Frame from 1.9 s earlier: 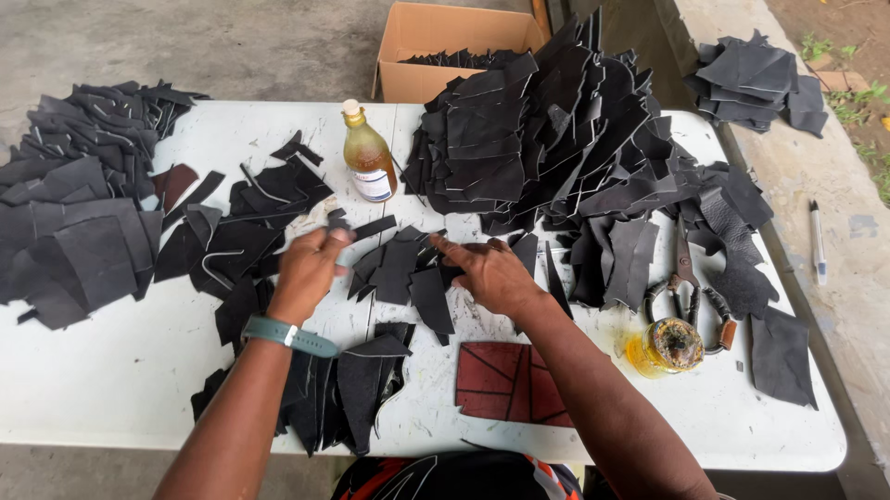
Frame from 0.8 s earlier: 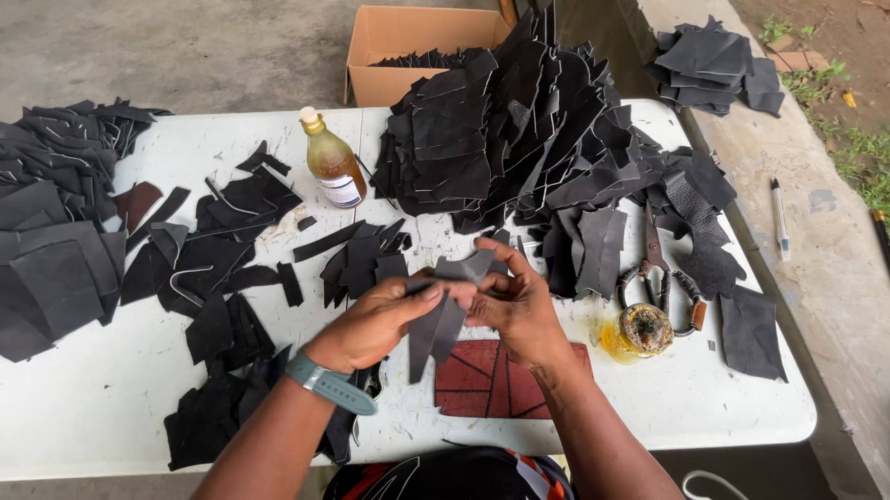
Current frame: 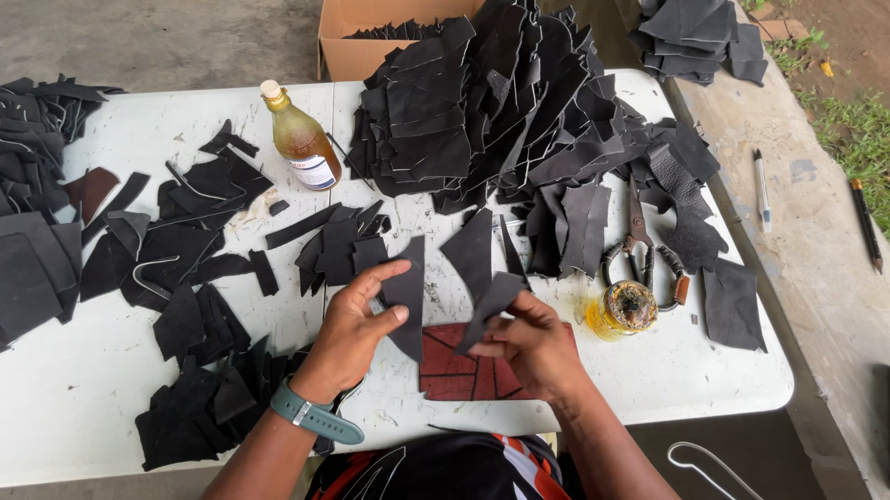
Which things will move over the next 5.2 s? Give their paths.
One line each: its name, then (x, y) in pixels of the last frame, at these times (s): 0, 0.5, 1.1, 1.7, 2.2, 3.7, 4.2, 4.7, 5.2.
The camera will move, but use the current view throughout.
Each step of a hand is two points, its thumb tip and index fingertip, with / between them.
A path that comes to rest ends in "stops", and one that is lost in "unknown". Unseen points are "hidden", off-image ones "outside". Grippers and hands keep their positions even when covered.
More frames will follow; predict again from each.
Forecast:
pointed black leather piece: (406, 296) (432, 367) (431, 357) (426, 354) (428, 354) (426, 355) (423, 367) (439, 323) (454, 296)
narrow black leather piece: (491, 307) (501, 347) (470, 384) (458, 361) (452, 358) (450, 356) (450, 362) (476, 323) (487, 308)
left hand: (407, 311)/(410, 264) (433, 367)/(435, 311) (423, 354)/(424, 304) (423, 349)/(426, 322) (423, 349)/(426, 320) (420, 348)/(425, 321) (420, 342)/(413, 322) (453, 333)/(453, 301) (464, 322)/(457, 286)
right hand: (498, 326)/(492, 302) (528, 354)/(518, 338) (485, 374)/(497, 297) (470, 420)/(489, 326) (474, 413)/(474, 331) (470, 416)/(461, 332) (491, 348)/(502, 291) (475, 347)/(484, 276) (479, 327)/(496, 268)

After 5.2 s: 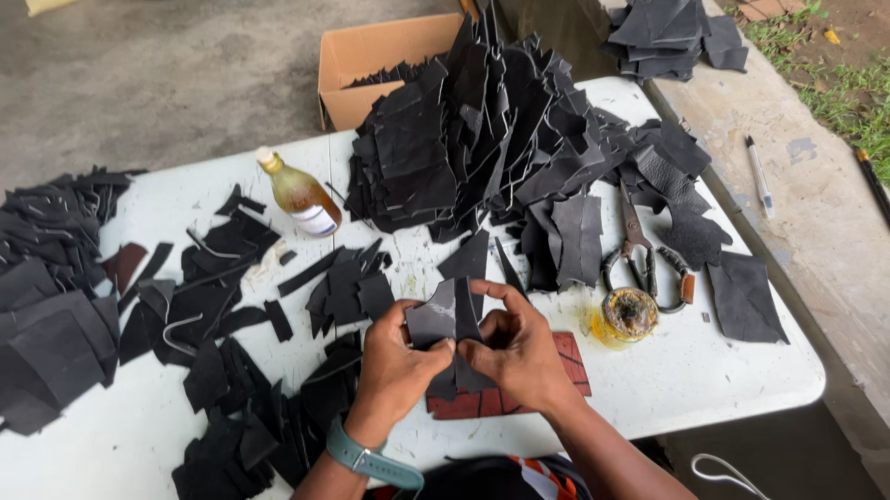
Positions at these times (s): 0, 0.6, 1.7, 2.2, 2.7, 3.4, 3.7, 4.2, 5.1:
pointed black leather piece: (435, 324) (441, 370) (433, 374) (435, 414) (429, 322) (419, 312) (429, 317) (423, 317) (419, 312)
narrow black leather piece: (469, 331) (477, 362) (465, 371) (466, 407) (464, 315) (457, 305) (463, 309) (459, 309) (457, 303)
left hand: (448, 347)/(439, 314) (443, 332)/(449, 308) (440, 330)/(448, 331) (445, 331)/(443, 339) (443, 356)/(446, 333) (429, 352)/(433, 330) (441, 348)/(440, 324) (438, 352)/(444, 331) (437, 357)/(433, 323)
right hand: (461, 350)/(472, 290) (473, 338)/(466, 324) (466, 333)/(462, 324) (454, 337)/(463, 335) (460, 347)/(458, 322) (454, 359)/(455, 346) (450, 340)/(453, 339) (467, 346)/(454, 339) (453, 356)/(451, 345)

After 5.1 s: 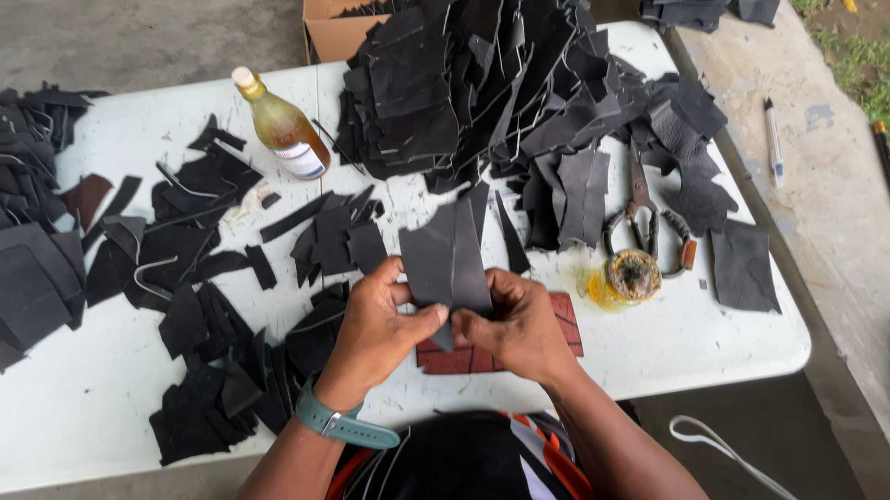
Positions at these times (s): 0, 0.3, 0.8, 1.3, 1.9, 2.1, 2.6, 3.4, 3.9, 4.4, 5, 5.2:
pointed black leather piece: (427, 268) (433, 283) (448, 305) (447, 307) (443, 311) (448, 314) (433, 339) (429, 340) (432, 347) (431, 341) (442, 341) (441, 345)
narrow black leather piece: (469, 262) (475, 275) (482, 304) (464, 292) (460, 298) (467, 308) (456, 329) (446, 335) (450, 332) (446, 335) (468, 340) (462, 333)
red template with black lines: (498, 337) (498, 337) (498, 337) (498, 337) (498, 337) (498, 337) (498, 337) (483, 322) (488, 327) (490, 318) (493, 305) (506, 305)
left hand: (443, 316)/(441, 282) (443, 311)/(447, 287) (464, 329)/(436, 262) (460, 360)/(455, 316) (448, 350)/(443, 307) (457, 345)/(423, 290) (448, 357)/(432, 323) (447, 357)/(433, 320) (447, 361)/(433, 329) (448, 359)/(434, 327) (439, 364)/(440, 322) (437, 360)/(443, 317)
right hand: (460, 317)/(458, 305) (472, 313)/(462, 314) (498, 324)/(508, 302) (459, 346)/(466, 296) (467, 350)/(459, 305) (478, 346)/(485, 295) (460, 361)/(446, 327) (448, 348)/(441, 303) (454, 354)/(447, 314) (454, 339)/(453, 296) (464, 310)/(464, 313) (456, 338)/(456, 335)

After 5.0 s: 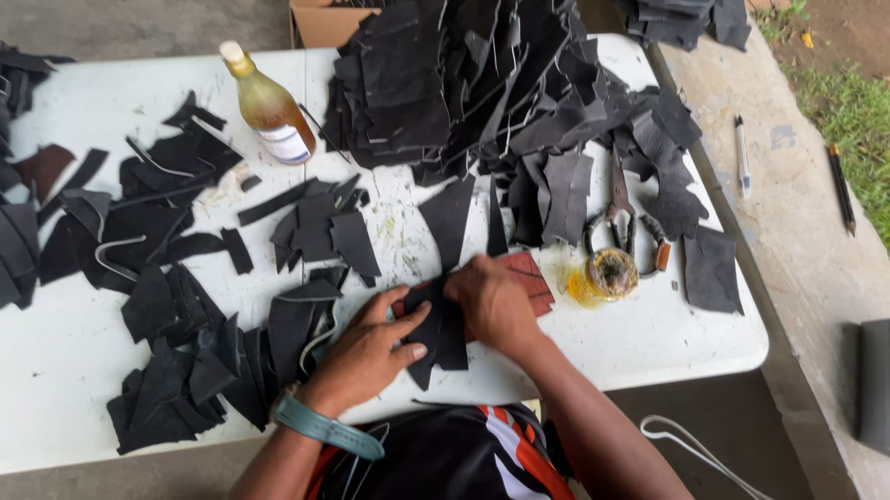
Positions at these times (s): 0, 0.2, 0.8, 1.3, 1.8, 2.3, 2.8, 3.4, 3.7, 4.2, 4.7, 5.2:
pointed black leather piece: (426, 331) (425, 334) (425, 332) (442, 297) (442, 304) (445, 298) (458, 324) (444, 321) stops
narrow black leather piece: (452, 331) (448, 323) (452, 332) (467, 294) (459, 305) (463, 289) (484, 319) (470, 325) stops
left hand: (422, 353)/(425, 311) (421, 349)/(428, 306) (421, 353)/(425, 312) (441, 339)/(435, 307) (448, 340)/(449, 296) (442, 339)/(444, 296) (466, 297)/(457, 275) (445, 323)/(460, 286) stops
right hand: (449, 300)/(449, 303) (441, 327)/(441, 325) (451, 310)/(451, 310) (486, 292)/(483, 293) (477, 325)/(473, 327) (468, 311)/(466, 313) (524, 279)/(521, 255) (494, 287)/(489, 286) (487, 281)/(480, 281) (477, 306)/(474, 306) (480, 309)/(475, 305) (472, 336)/(486, 290)

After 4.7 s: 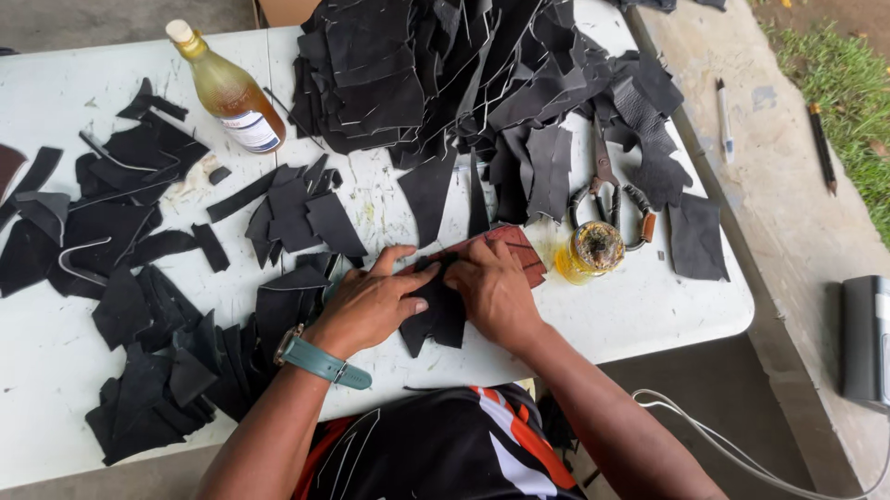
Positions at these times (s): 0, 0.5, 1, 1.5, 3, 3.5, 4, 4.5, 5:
pointed black leather piece: (421, 311) (424, 309) (423, 309) (422, 312) (421, 307) (433, 297) (406, 211) (406, 211) (386, 203)
narrow black leather piece: (448, 312) (448, 309) (448, 302) (450, 308) (450, 290) (462, 294) (432, 209) (432, 209) (418, 201)
red template with black lines: (471, 278) (471, 278) (471, 278) (471, 278) (471, 278) (481, 282) (478, 290) (489, 301) (476, 287)
left hand: (421, 311)/(431, 274) (422, 310)/(432, 272) (420, 310)/(432, 271) (419, 310)/(433, 273) (418, 310)/(431, 270) (426, 274)/(420, 258) (359, 174)/(339, 136) (384, 228)/(364, 196) (398, 179)/(381, 153)
right hand: (456, 292)/(450, 288) (448, 321)/(460, 273) (450, 336)/(457, 290) (466, 321)/(481, 273) (430, 379)/(422, 346) (474, 332)/(484, 275) (475, 352)/(471, 321) (453, 329)/(447, 299) (449, 333)/(444, 302)

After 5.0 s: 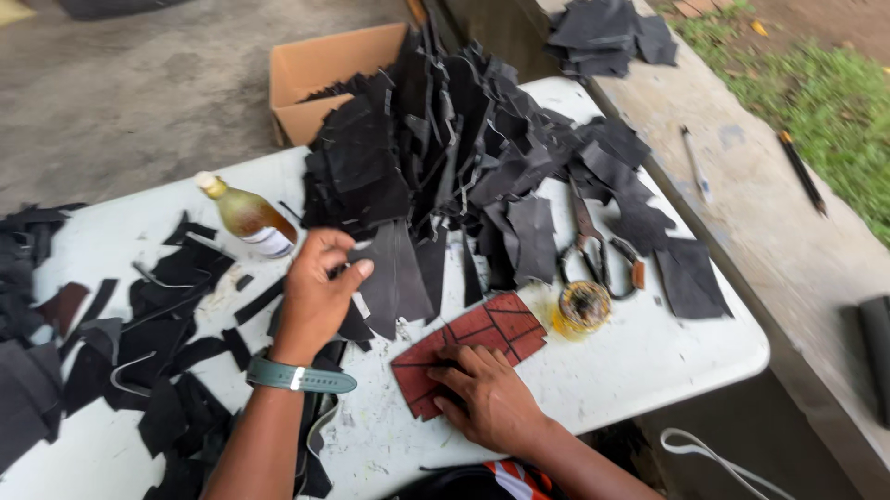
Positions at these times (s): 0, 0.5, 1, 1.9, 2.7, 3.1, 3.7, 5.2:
pointed black leather piece: (380, 281) (516, 250) stops
narrow black leather piece: (409, 275) (546, 245) stops
tapered black leather scrap: (353, 325) (353, 325) (353, 325) (331, 344) (204, 368) (204, 368) (204, 368) hidden
angular black leather scrap: hidden hidden (303, 320) (303, 315) (217, 302) (264, 303) (262, 300) (292, 295)
long black leather scrap: hidden hidden hidden (296, 274) (280, 302) (303, 277) (312, 286) (357, 282)
left hand: (378, 264)/(361, 243) (347, 240)/(346, 224) (305, 314)/(298, 295) (294, 314)/(277, 295) (249, 330)/(222, 301) (279, 306)/(254, 296) (269, 314)/(262, 312) (327, 325)/(306, 306)
right hand: (442, 404)/(434, 372) (450, 402)/(441, 374) (340, 315)/(329, 275) (336, 310)/(307, 255) (277, 305)/(276, 290) (306, 268)/(303, 268) (330, 320)/(323, 302) (357, 306)/(360, 306)

